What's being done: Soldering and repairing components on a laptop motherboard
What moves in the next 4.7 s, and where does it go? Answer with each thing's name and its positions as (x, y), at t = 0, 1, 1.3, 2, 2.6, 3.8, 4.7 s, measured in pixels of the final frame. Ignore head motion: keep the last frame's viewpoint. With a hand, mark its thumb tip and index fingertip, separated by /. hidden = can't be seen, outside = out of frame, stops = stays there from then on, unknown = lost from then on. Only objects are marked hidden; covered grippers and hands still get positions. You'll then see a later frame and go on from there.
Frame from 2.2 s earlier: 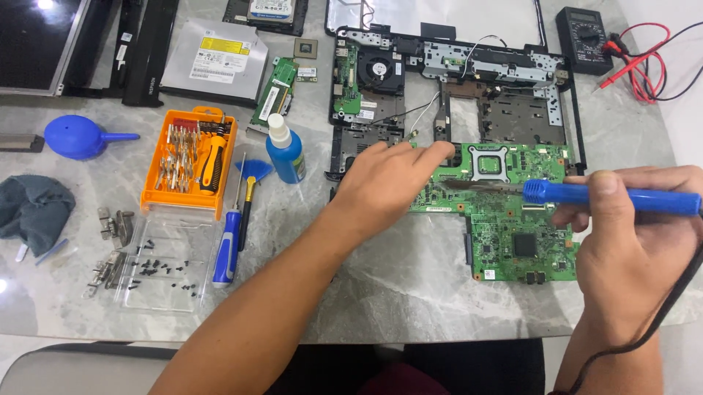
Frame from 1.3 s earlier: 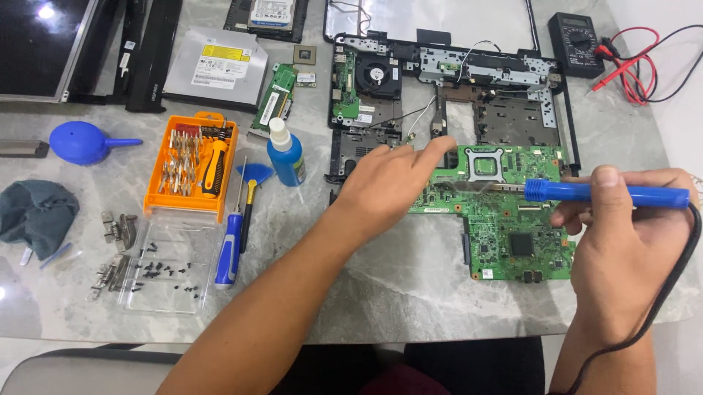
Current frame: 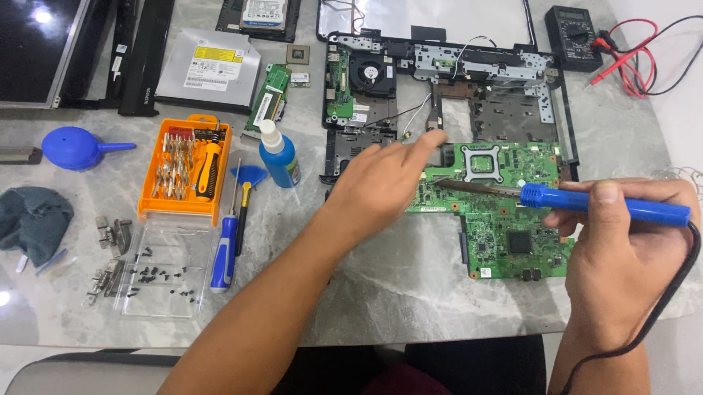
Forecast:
blue soldering iron: (554, 197) (553, 145) (544, 151) (541, 151) (543, 151) (553, 154) (551, 155)
left hand: (403, 173)/(437, 133) (391, 167)/(412, 120) (423, 225)/(424, 136) (415, 223)/(426, 134) (417, 223)/(426, 135) stops
right hand: (608, 176)/(618, 194) (595, 110)/(608, 118) (587, 118)/(593, 131) (580, 118)/(587, 129) (578, 123)/(590, 131) (589, 125)/(606, 132) (589, 126)/(604, 135)

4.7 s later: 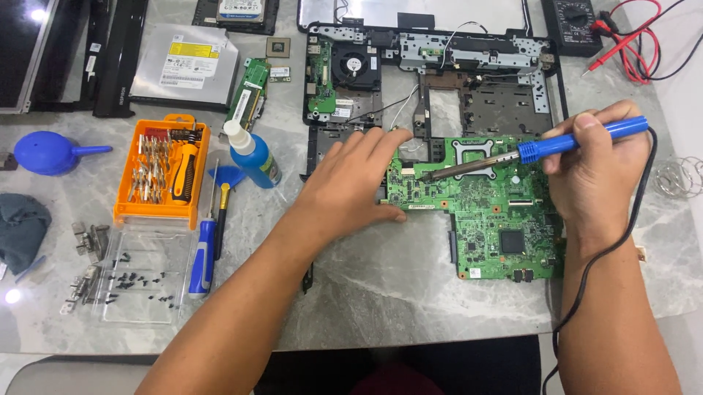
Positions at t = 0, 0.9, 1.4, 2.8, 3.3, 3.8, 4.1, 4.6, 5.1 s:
blue soldering iron: (542, 148) (544, 161) (545, 160) (539, 161) (539, 164) (553, 153) (567, 162) (483, 275) (425, 294)
left hand: (398, 222)/(408, 136) (399, 222)/(408, 137) (400, 222)/(409, 136) (399, 220)/(410, 138) (402, 219)/(408, 137) (400, 219)/(406, 138) (403, 219)/(407, 141) (402, 223)/(408, 147) (396, 224)/(405, 152)
right hand: (581, 117)/(597, 126) (580, 139)/(597, 145) (580, 137)/(599, 144) (565, 144)/(587, 147) (567, 147)/(591, 150) (588, 135)/(607, 147) (615, 147)/(634, 155) (494, 310)/(501, 313) (412, 326)/(420, 326)

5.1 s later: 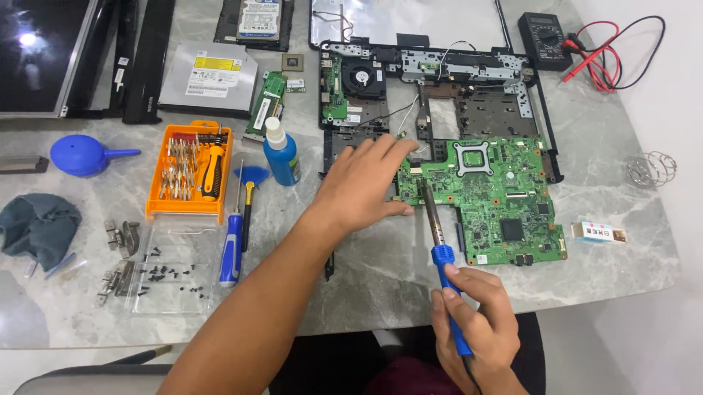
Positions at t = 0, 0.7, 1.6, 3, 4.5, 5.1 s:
blue soldering iron: (445, 266) (439, 263) (435, 268) (436, 273) (617, 263) (622, 265)
yellow solder wire spool: hidden hidden hidden hidden (390, 157) (400, 176)
left hand: (409, 214)/(415, 148) (407, 213)/(414, 146) (404, 214)/(414, 143) (404, 214)/(415, 143) (407, 159)/(420, 133) (430, 166)/(427, 150)
right hand: (434, 295)/(443, 294) (429, 290)/(435, 289) (418, 297)/(425, 299) (416, 305)/(428, 305) (637, 293)/(666, 294) (663, 277)/(649, 284)

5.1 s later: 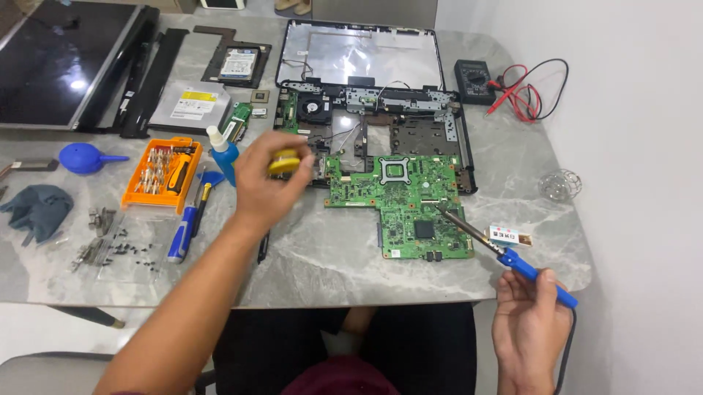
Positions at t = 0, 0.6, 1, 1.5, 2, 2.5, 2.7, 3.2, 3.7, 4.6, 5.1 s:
yellow solder wire spool: (285, 162) (298, 267) (291, 270) (292, 269) (284, 262) (275, 260) (273, 255) (290, 237) hidden hidden hidden
left hand: (311, 158)/(302, 144) (317, 275)/(317, 244) (312, 276)/(305, 238) (314, 277)/(306, 235) (309, 265)/(305, 243) (291, 255)/(292, 260) (284, 250)/(289, 255) (301, 238)/(301, 228) (320, 171)/(319, 169) (314, 179)/(319, 176) (311, 156)/(309, 153)
right hand: (546, 271)/(535, 277) (544, 263)/(526, 271) (545, 267)/(525, 272) (558, 269)/(529, 274) (554, 265)/(527, 271) (553, 267)/(529, 266) (552, 265)/(529, 262) (556, 270)/(540, 272) (542, 280)/(538, 269) (540, 267)/(533, 275) (544, 270)/(538, 277)

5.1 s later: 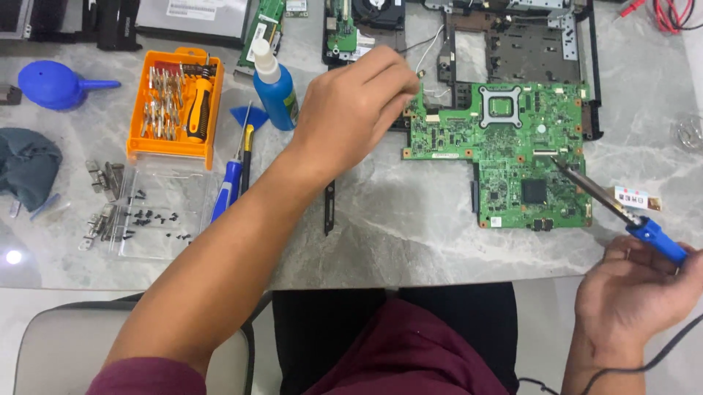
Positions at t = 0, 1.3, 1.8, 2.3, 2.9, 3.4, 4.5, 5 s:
blue soldering iron: (648, 233) hidden (644, 13) (627, 20) (620, 25) (603, 23) (561, 236) (553, 231)
yellow solder wire spool: hidden (392, 81) hidden hidden hidden hidden (490, 126) (490, 131)
green laptop motherboard: (509, 154) (509, 154) (509, 154) (509, 154) (495, 153) stops
left hand: (409, 93)/(411, 91) (408, 85)/(424, 78) (430, 64)/(441, 66) (569, 276)/(546, 274) (519, 229)/(503, 243) (509, 198)/(510, 221) (487, 114)/(535, 84) (484, 122)/(532, 89)

